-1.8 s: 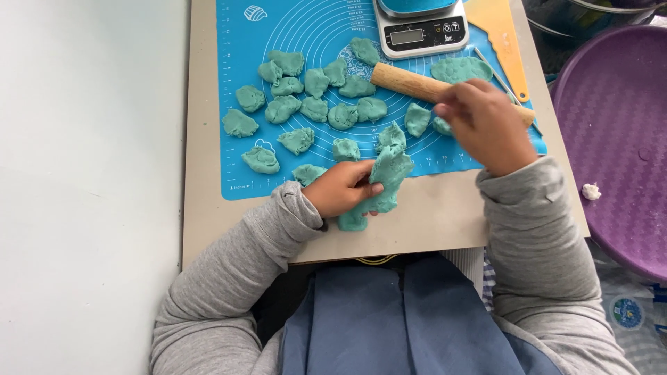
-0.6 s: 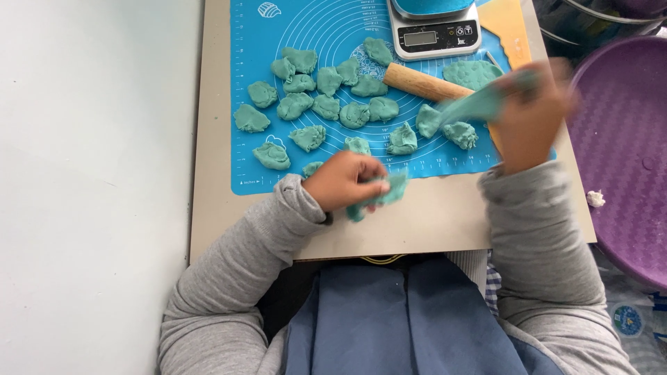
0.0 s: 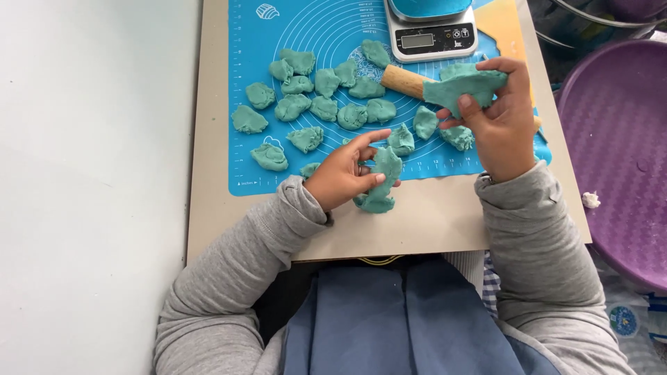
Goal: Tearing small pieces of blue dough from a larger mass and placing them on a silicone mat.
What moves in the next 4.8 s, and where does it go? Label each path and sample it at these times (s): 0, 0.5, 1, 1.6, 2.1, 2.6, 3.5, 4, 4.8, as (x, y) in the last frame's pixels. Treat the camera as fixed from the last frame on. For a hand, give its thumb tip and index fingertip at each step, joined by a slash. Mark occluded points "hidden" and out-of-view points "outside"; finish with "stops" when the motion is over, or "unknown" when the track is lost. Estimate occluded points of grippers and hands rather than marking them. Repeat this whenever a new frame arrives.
large teal dough piece: (382, 180) (375, 204) (368, 208) stops
flat teal dough piece: (463, 90) (423, 124) (393, 135) (363, 144) (371, 147) (384, 148) (375, 151) (245, 151) (277, 188)
left hand: (383, 177)/(392, 133) (394, 183)/(398, 168) (376, 148)/(381, 154) (366, 146)/(365, 130) (369, 147)/(371, 123) (382, 153)/(382, 160) (374, 154)/(367, 142) (262, 163)/(239, 163) (277, 196)/(268, 190)
right hand: (460, 94)/(481, 72) (450, 114)/(443, 89) (421, 130)/(407, 114) (429, 126)/(415, 112) (375, 166)/(375, 130) (402, 143)/(391, 146) (403, 136)/(387, 139) (406, 136)/(398, 140) (406, 140)/(399, 141)

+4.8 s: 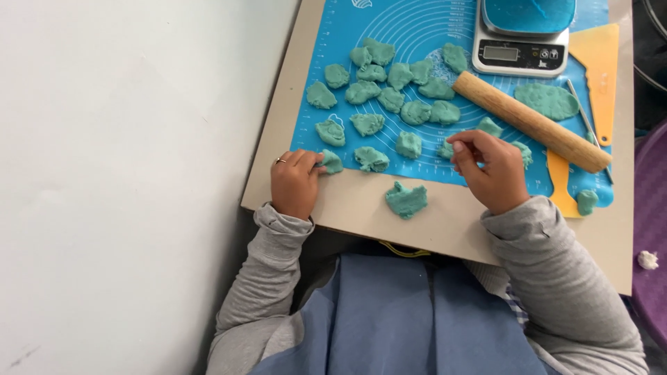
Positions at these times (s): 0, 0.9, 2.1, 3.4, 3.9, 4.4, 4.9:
large teal dough piece: (406, 200) (417, 192) (427, 163) (439, 181) (432, 202) (502, 198) (503, 182)
left hand: (328, 167)/(321, 160) (322, 168)/(318, 150) (403, 177)/(402, 156) (423, 194)/(409, 196) (426, 197)/(435, 205) (482, 196)/(512, 176) (492, 186)/(476, 199)
right hand: (461, 142)/(454, 142) (413, 192)/(410, 177) (456, 149)/(446, 142) (430, 172)/(421, 162) (459, 220)/(447, 168) (556, 159)/(572, 131) (582, 139)/(598, 107)

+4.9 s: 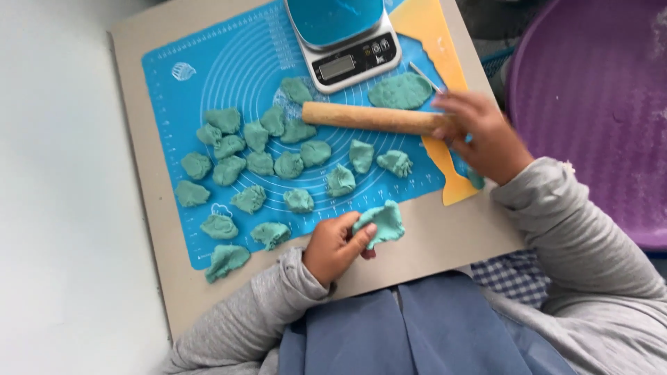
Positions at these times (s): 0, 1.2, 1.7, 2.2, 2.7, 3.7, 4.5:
large teal dough piece: (381, 223) (413, 283) (413, 289) (485, 216) (471, 212) stops
left hand: (376, 228)/(370, 243) (425, 286)/(414, 276) (424, 292)/(419, 289) (342, 317)/(346, 302) (220, 274)/(201, 258) (230, 278)/(229, 257) (200, 272)/(201, 265)
right hand: (437, 132)/(433, 102) (440, 275)/(427, 273) (435, 298)/(435, 281) (508, 213)/(510, 206) (507, 219)/(498, 207) (410, 220)/(407, 204) (254, 238)/(236, 219)

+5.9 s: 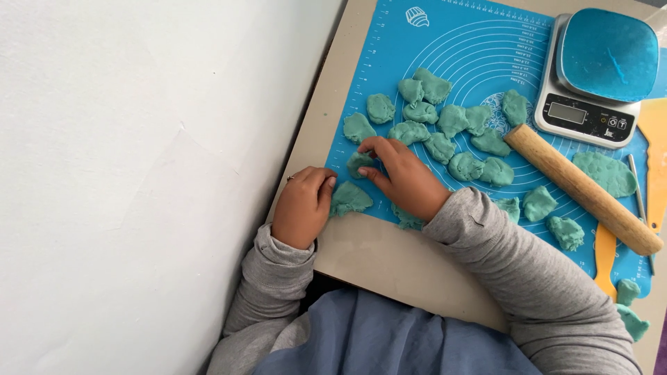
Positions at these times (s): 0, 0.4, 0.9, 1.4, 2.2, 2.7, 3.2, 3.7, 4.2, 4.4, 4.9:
teal dough lump: (380, 107) (380, 107) (380, 107) (380, 107) (380, 107) (380, 107) (373, 102) (379, 95) (366, 91) stops
left hand: (333, 177)/(336, 177) (340, 177)/(336, 183) (324, 168)/(327, 170) (324, 167)/(326, 168) (361, 122)/(353, 109) (367, 116)/(361, 109) (365, 117)/(364, 109) (359, 115)/(358, 108) (358, 107)/(354, 105) (353, 102)/(351, 103) (352, 91)/(359, 88)
right hand: (360, 168)/(358, 145) (371, 160)/(355, 144) (365, 164)/(364, 153) (373, 154)/(364, 149) (419, 132)/(412, 113) (403, 92)/(401, 84) (374, 103)/(370, 86) (378, 89)/(377, 82) (384, 99)/(369, 65) (424, 68)/(411, 50) (422, 92)/(432, 82)

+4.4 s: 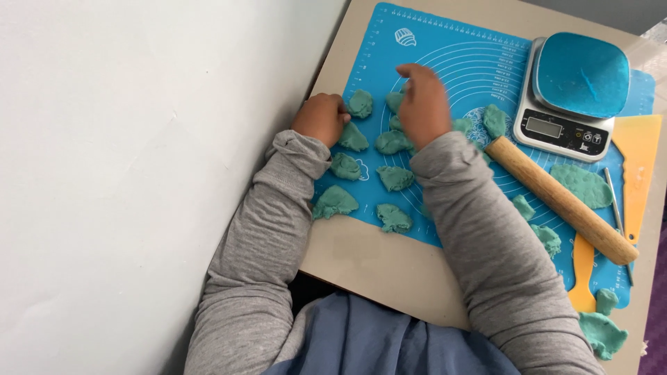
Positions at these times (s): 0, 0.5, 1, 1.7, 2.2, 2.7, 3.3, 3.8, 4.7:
teal dough lump: (418, 98) (417, 94) (382, 73) (372, 81) stops
small teal dough lump: (395, 101) (395, 101) (395, 101) (394, 100) (394, 99) (383, 57) (389, 58) stops
teal dough lump: (396, 123) (396, 123) (396, 123) (396, 123) (396, 123) (396, 123) (396, 123) (408, 120) (414, 70)
left hand: (346, 115)/(345, 116) (345, 104)/(353, 103) (346, 106)/(352, 100) (353, 107)/(352, 105) (361, 106)/(364, 88) (364, 109)/(367, 88) (351, 101)/(354, 90) stops
right hand: (411, 85)/(399, 69) (412, 108)/(421, 99) (389, 81)/(383, 56) (386, 85)/(386, 71) (394, 108)/(397, 91) (383, 62)/(385, 50) (410, 110)/(408, 98) (412, 138)/(399, 103) (427, 69)/(423, 56)

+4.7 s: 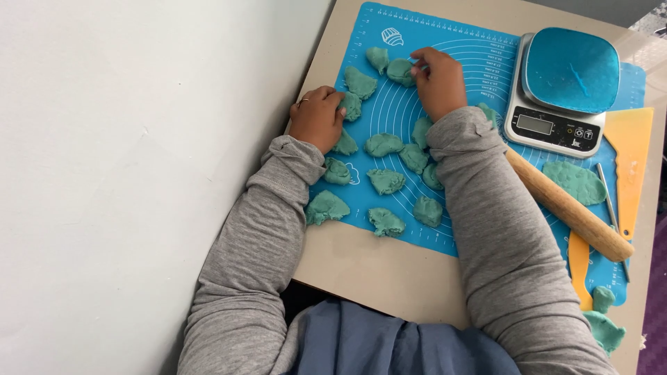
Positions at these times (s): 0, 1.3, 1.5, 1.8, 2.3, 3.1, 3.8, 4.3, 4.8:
flat teal dough piece: (327, 207) (327, 207) (327, 207) (329, 209) (350, 233) (398, 271) (398, 259) (435, 283) (415, 284)
small teal dough lump: (377, 58) (496, 77) outside (633, 297) (522, 308) (513, 309) (528, 307) (520, 309) (520, 309)
left hand: (341, 110)/(345, 98) (322, 93)/(332, 85) (327, 87)/(336, 76) (340, 219)/(321, 184) (346, 228)/(352, 223) (419, 287)/(418, 263) (417, 263)/(422, 250) (447, 324)/(459, 262) (432, 285)/(420, 274)
right hand: (415, 69)/(411, 56) (470, 103)/(491, 53) (635, 198)/outside (611, 305)/(629, 277) (512, 312)/(519, 289) (520, 316)/(501, 282) (517, 311)/(532, 293) (522, 336)/(561, 314) (416, 302)/(429, 267)

